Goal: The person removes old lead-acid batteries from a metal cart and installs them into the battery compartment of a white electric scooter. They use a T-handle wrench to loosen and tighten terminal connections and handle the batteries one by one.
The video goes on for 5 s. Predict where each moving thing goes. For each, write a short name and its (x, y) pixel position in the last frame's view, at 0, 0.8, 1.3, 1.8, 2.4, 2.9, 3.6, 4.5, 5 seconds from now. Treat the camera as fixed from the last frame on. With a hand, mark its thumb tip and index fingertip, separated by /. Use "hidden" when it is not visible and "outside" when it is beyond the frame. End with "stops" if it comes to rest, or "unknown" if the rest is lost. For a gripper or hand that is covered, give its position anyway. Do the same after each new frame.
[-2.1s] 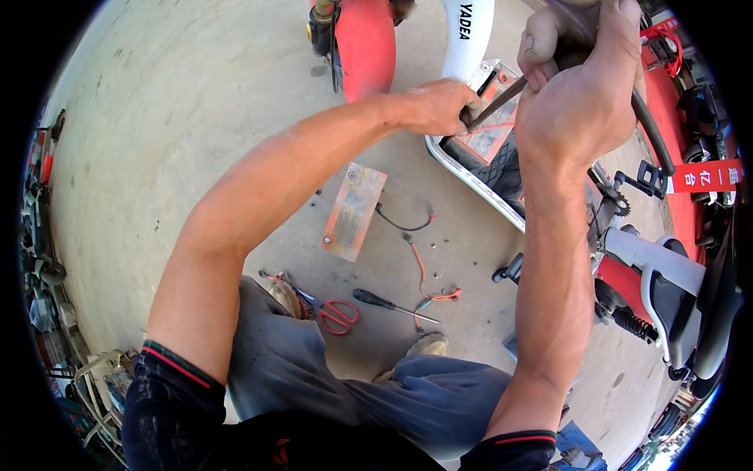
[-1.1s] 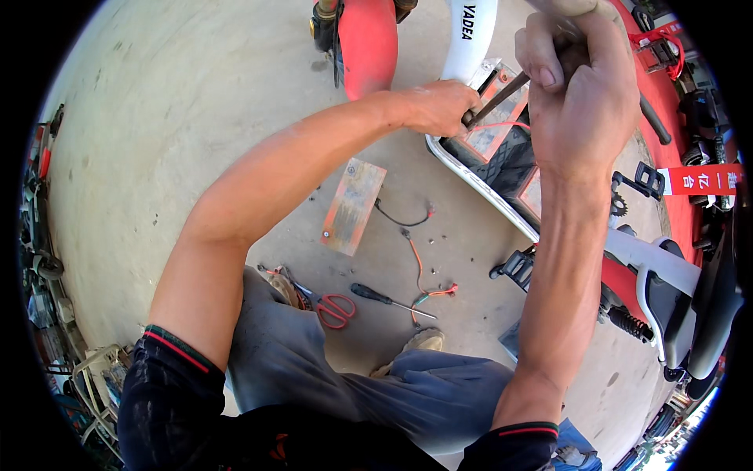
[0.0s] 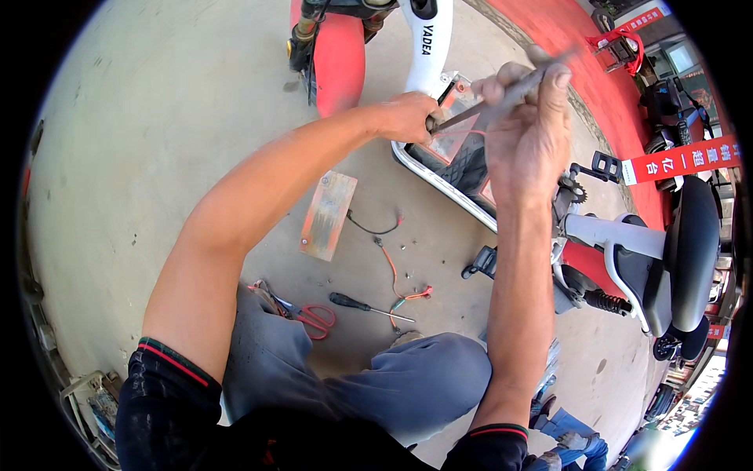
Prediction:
T-handle wrench: (500, 99) (475, 76) (491, 78) (495, 83) (484, 76) (452, 60) (455, 68) (554, 100) (553, 92)
long red jumper wire: (479, 132) (479, 132) (479, 132) (479, 132) (479, 132) hidden hidden (473, 182) (272, 187)
left hand: (429, 142)/(429, 129) (444, 126)/(435, 112) (447, 123)/(444, 117) (465, 127)/(467, 110) (458, 120)/(457, 106) (428, 127)/(423, 114) (425, 123)/(422, 111) (395, 155)/(398, 143) (231, 173)/(238, 171)
right hand: (553, 64)/(514, 47) (462, 98)/(477, 87) (478, 80)/(472, 65) (502, 74)/(500, 75) (473, 80)/(473, 79) (444, 86)/(446, 85) (446, 92)/(451, 80) (554, 76)/(535, 78) (553, 75)/(543, 79)

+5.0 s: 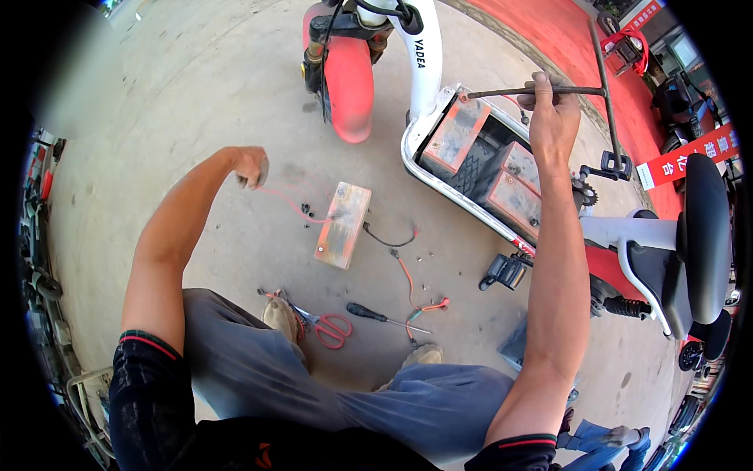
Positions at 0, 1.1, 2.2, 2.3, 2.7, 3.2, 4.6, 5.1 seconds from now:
T-handle wrench: (544, 91) (591, 106) (520, 61) (517, 54) (511, 55) (502, 40) (500, 52) (500, 36)
long red jumper wire: (289, 201) hidden (270, 201) (270, 201) (270, 201) hidden hidden hidden
left hand: (251, 189)/(258, 187) (477, 137)/(470, 98) (469, 157)/(459, 112) (470, 157)/(459, 113) (485, 112)/(474, 92) (470, 108)/(463, 98) (468, 100)/(459, 94) (470, 108)/(459, 90)
right hand: (540, 73)/(534, 79) (596, 93)/(587, 90) (511, 45)/(512, 60) (506, 41)/(509, 55) (501, 39)/(503, 45) (505, 7)/outside (541, 20)/(524, 11) (483, 44)/(506, 45)

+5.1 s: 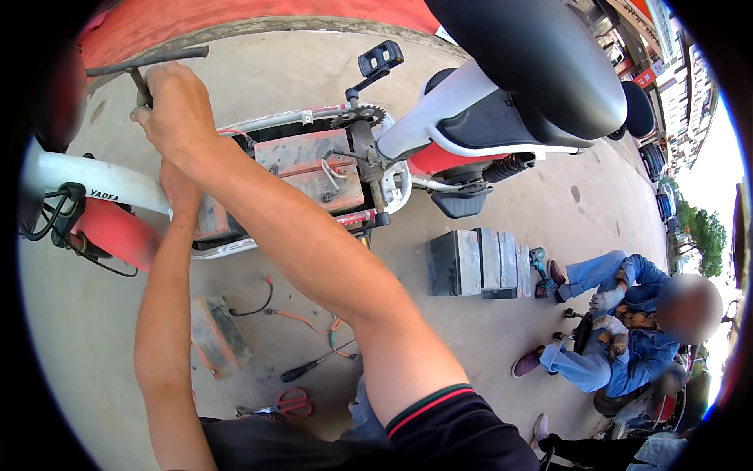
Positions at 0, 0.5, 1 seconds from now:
T-handle wrench: (144, 89) (145, 99) (163, 88)

